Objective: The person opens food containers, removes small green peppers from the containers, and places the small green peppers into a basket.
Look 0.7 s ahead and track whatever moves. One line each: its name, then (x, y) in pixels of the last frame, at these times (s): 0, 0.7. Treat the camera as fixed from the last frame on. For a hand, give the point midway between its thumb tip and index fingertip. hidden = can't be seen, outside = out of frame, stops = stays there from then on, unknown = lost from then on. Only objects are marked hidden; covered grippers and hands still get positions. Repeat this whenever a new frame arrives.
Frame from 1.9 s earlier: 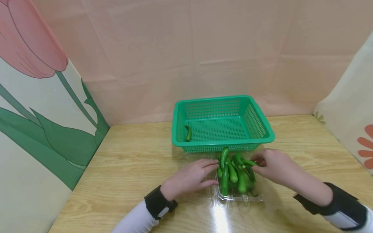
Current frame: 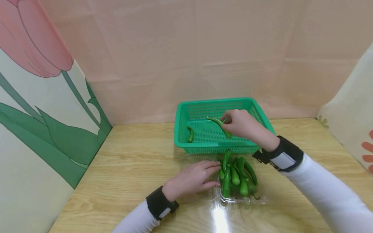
slender curved green pepper: (221, 125) (208, 116)
right hand: (231, 124) (219, 115)

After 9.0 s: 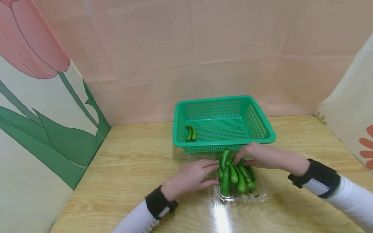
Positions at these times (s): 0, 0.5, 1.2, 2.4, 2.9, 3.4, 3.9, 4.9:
short curved green pepper: (241, 166) (241, 166) (243, 165) (234, 156) (235, 149) (242, 142) (240, 131) hidden
long tapered green pepper: (251, 172) (251, 172) (251, 172) (251, 172) (251, 172) (252, 167) (237, 156) (204, 128)
right hand: (249, 166) (250, 168) (250, 169) (246, 156) (247, 149) (253, 142) (252, 131) unknown

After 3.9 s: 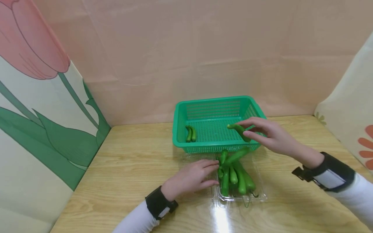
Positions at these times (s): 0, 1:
long tapered green pepper: (237, 156) (204, 128)

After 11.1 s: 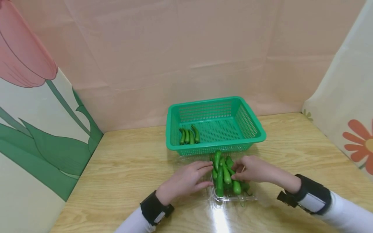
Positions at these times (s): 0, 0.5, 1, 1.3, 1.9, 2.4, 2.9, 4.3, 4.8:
green pepper with thin curved tip: (235, 179) (235, 179) (235, 178) (235, 178) (237, 172) (238, 167) (238, 159) (224, 135) (214, 126)
right hand: (241, 176) (241, 176) (240, 174) (240, 173) (241, 167) (242, 162) (242, 153) (229, 130) (220, 122)

